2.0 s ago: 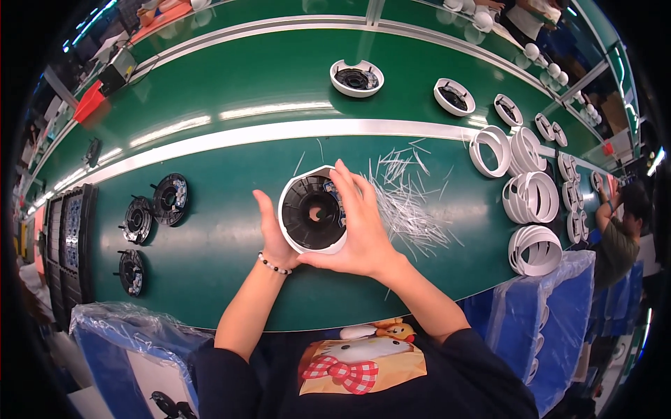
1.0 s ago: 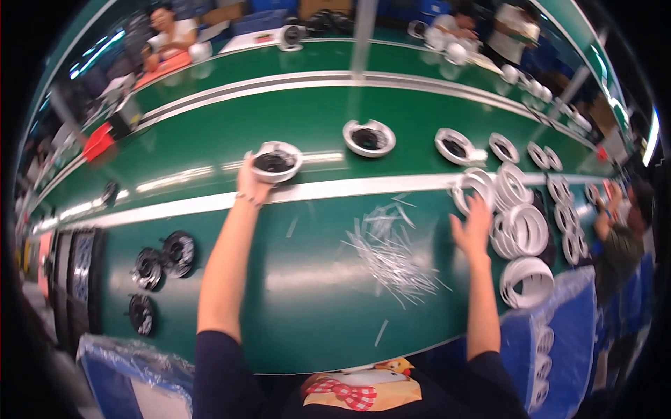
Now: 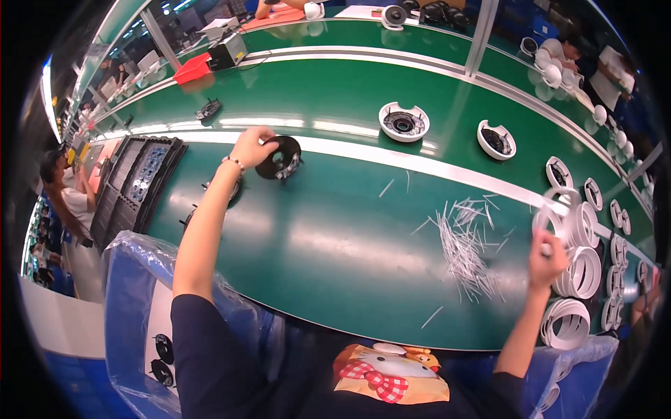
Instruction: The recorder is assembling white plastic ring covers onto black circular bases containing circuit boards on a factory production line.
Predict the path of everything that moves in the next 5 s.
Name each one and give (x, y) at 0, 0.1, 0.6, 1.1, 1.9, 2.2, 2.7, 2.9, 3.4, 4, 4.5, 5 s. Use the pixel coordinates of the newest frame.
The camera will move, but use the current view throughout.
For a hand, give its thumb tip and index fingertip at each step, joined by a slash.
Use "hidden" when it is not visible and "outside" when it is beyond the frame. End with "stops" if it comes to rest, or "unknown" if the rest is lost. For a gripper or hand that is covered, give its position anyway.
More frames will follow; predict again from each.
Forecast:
black circular base with circuit board: (278, 158) (306, 141) (368, 182) (393, 207) (396, 215) (400, 216) (408, 221) (408, 212) (399, 206) (432, 209) (434, 214) (443, 222)
white plastic ring cover: (555, 219) (449, 246) (403, 269) (397, 210) (400, 216) (400, 218) (406, 221) (407, 212) (400, 206) (426, 211) (429, 218) (443, 225)
left hand: (276, 148)/(272, 138) (304, 126)/(300, 121) (342, 171)/(344, 165) (362, 202)/(375, 190) (359, 192)/(392, 191) (353, 198)/(387, 191) (338, 200)/(386, 197) (350, 215)/(383, 193) (356, 206)/(377, 179) (350, 202)/(364, 188) (356, 206)/(371, 204) (391, 218)/(398, 213)
right hand: (534, 234)/(538, 238) (426, 280)/(438, 289) (386, 305)/(408, 240) (368, 244)/(432, 196) (371, 258)/(432, 198) (362, 259)/(416, 200) (368, 262)/(414, 192) (355, 249)/(426, 202) (356, 246)/(428, 195) (401, 227)/(391, 237) (400, 237)/(398, 234) (453, 203)/(448, 212)

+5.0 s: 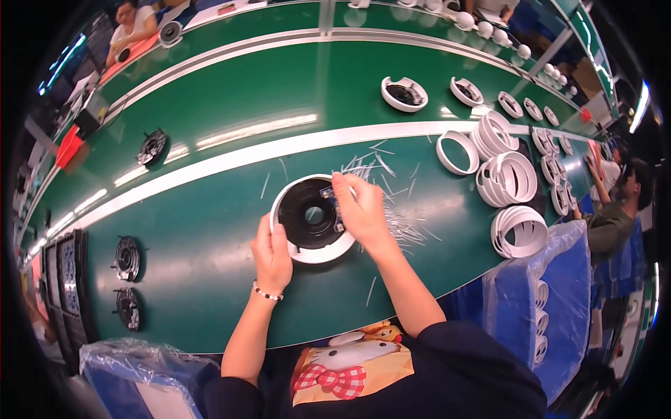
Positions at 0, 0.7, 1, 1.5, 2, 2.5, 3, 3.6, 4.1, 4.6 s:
black circular base with circuit board: (313, 215) (334, 219) (300, 130) (303, 89) stops
white plastic ring cover: (315, 219) (336, 223) (299, 130) (303, 89) stops
black circular base with circuit board: (152, 148) (152, 148) (152, 148) (152, 148) (196, 130) (223, 184) (272, 235) (274, 229) (279, 222) (249, 116)
white plastic ring cover: (457, 153) (457, 153) (457, 153) (443, 164) (304, 260) (309, 204) (284, 223) (278, 227) (277, 217) (246, 115)
left hand: (276, 222)/(282, 212) (293, 207)/(298, 211) (255, 128)/(275, 130) (226, 90)/(214, 83) (189, 133)/(179, 127) (241, 196)/(215, 181) (228, 210)/(281, 194) (220, 220)/(275, 195) (250, 220)/(272, 198) (216, 116)/(223, 115)
right hand: (333, 177)/(334, 187) (327, 190)/(330, 192) (419, 175)/(435, 153) (431, 186)/(435, 184) (303, 306)/(283, 269) (298, 240)/(333, 172) (282, 262)/(306, 180) (269, 271)/(291, 181) (264, 255)/(307, 182) (502, 224)/(537, 216)

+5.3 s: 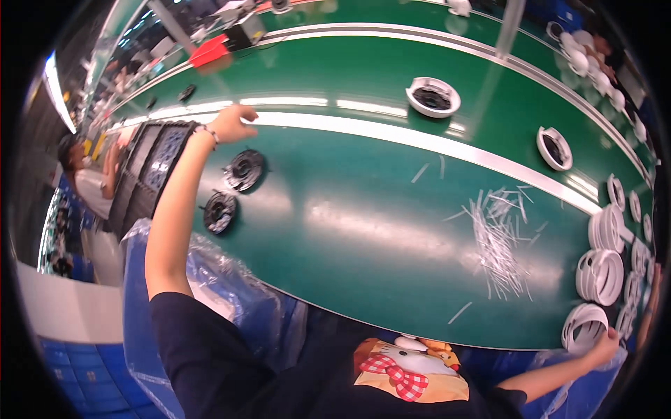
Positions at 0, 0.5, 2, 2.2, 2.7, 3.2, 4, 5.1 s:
black circular base with circuit board: (244, 171) (265, 172) (397, 155) (399, 158) (438, 196) (429, 195) (443, 194) (488, 209)
white plastic ring cover: (587, 329) (564, 296) (427, 236) (437, 222) (438, 195) (429, 195) (444, 193) (492, 212)
left hand: (254, 133)/(256, 118) (270, 163)/(258, 147) (383, 170)/(369, 147) (395, 179)/(363, 143) (390, 180)/(432, 173) (385, 175)/(427, 171) (392, 171)/(416, 168) (461, 176)/(480, 183)
right hand: (608, 331)/(611, 331) (579, 297)/(584, 293) (412, 273)/(427, 206) (420, 244)/(456, 188) (410, 232)/(463, 173) (391, 221)/(451, 161) (457, 260)/(519, 218) (504, 237)/(514, 216)

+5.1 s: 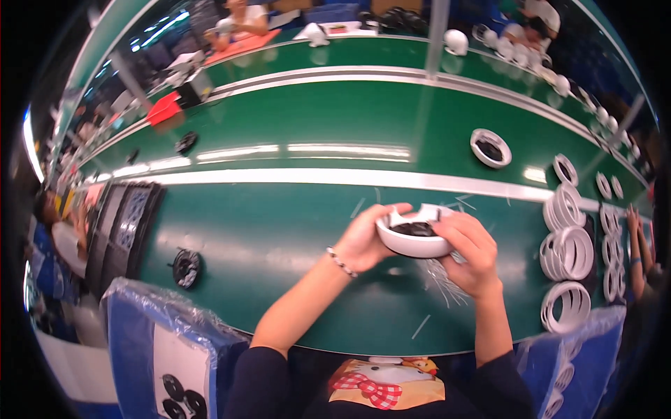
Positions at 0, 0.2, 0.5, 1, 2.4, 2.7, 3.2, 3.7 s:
black circular base with circuit board: (413, 228) (420, 240) (424, 242) (426, 242) (384, 145) (403, 121) (460, 151) (460, 151)
white plastic ring cover: (416, 230) (420, 244) (424, 246) (419, 247) (382, 153) (392, 125) (398, 134) (398, 134)
white plastic ring cover: (567, 309) (567, 309) (567, 309) (567, 309) (567, 309) (568, 307) (568, 306) (549, 270)
left hand: (391, 204)/(413, 205) (393, 216)/(413, 214) (399, 222)/(418, 221) (404, 214)/(416, 216) (357, 152)/(358, 148) (370, 126)/(348, 130) (239, 153)/(232, 143) (197, 265)/(183, 244)
right hand: (441, 249)/(442, 229) (441, 258)/(444, 242) (447, 271)/(448, 244) (457, 262)/(456, 242) (556, 302)/(574, 292) (543, 304)/(568, 301) (557, 299)/(564, 295) (520, 311)/(521, 308)

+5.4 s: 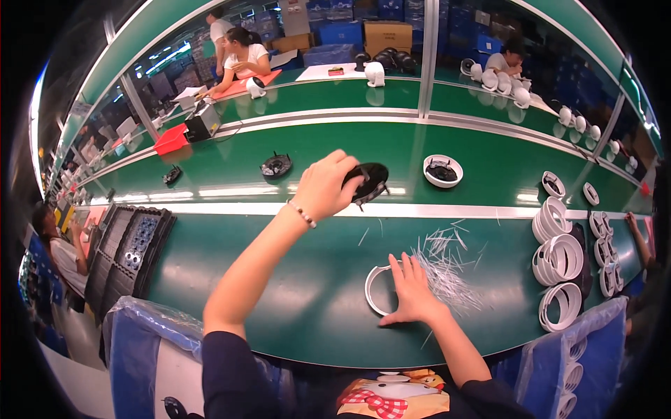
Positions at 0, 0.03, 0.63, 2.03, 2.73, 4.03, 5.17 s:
black circular base with circuit board: (365, 182) (371, 179) (385, 251) (377, 264) (382, 272) (397, 280) (408, 286)
white plastic ring cover: (390, 290) (390, 290) (398, 258) (403, 253) (378, 276) (397, 281) (398, 287)
left hand: (355, 183)/(351, 173) (363, 176)/(359, 166) (363, 249)/(366, 236) (348, 248)/(380, 243) (328, 253)/(379, 251) (370, 256)/(403, 260) (375, 263)/(400, 269)
right hand: (383, 319)/(396, 256) (383, 319)/(396, 256) (380, 289)/(424, 232) (397, 282)/(422, 227) (375, 309)/(386, 245) (412, 304)/(409, 297) (413, 302)/(410, 292)

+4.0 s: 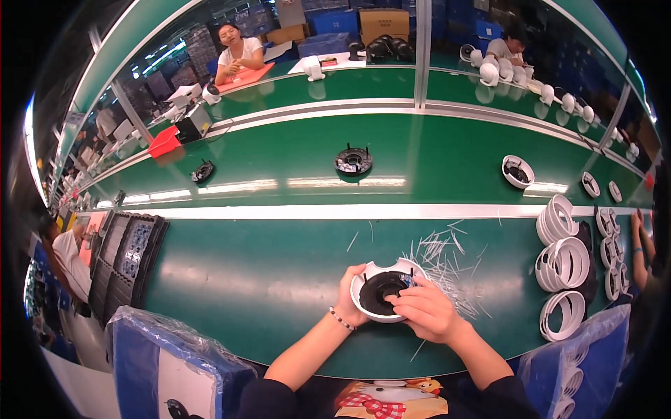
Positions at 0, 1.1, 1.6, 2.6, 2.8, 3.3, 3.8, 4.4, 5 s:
black circular base with circuit board: (386, 292) (388, 301) (394, 287) (383, 263) (367, 192) (391, 167) stops
white plastic ring cover: (388, 291) (387, 301) (395, 292) (385, 265) (367, 193) (392, 167) stops
black circular base with circuit board: (353, 161) (353, 161) (353, 161) (353, 161) (353, 161) (353, 161) (443, 174) (341, 243) (325, 239)
white plastic ring cover: (564, 316) (564, 316) (564, 316) (564, 316) (564, 316) (566, 315) (564, 318) (557, 278) (351, 300)
left hand: (360, 262)/(397, 266) (365, 271)/(393, 276) (372, 272)/(382, 259) (360, 235)/(366, 239) (335, 173)/(340, 179) (362, 136)/(358, 122) (443, 163)/(433, 149) (332, 235)/(325, 225) (295, 241)/(288, 231)
right hand: (404, 315)/(399, 310) (404, 314)/(401, 305) (408, 258)/(405, 260) (440, 271)/(454, 249) (546, 293)/(561, 282) (553, 315)/(557, 312) (548, 322)/(551, 320) (530, 304)/(529, 304) (347, 301)/(350, 279)

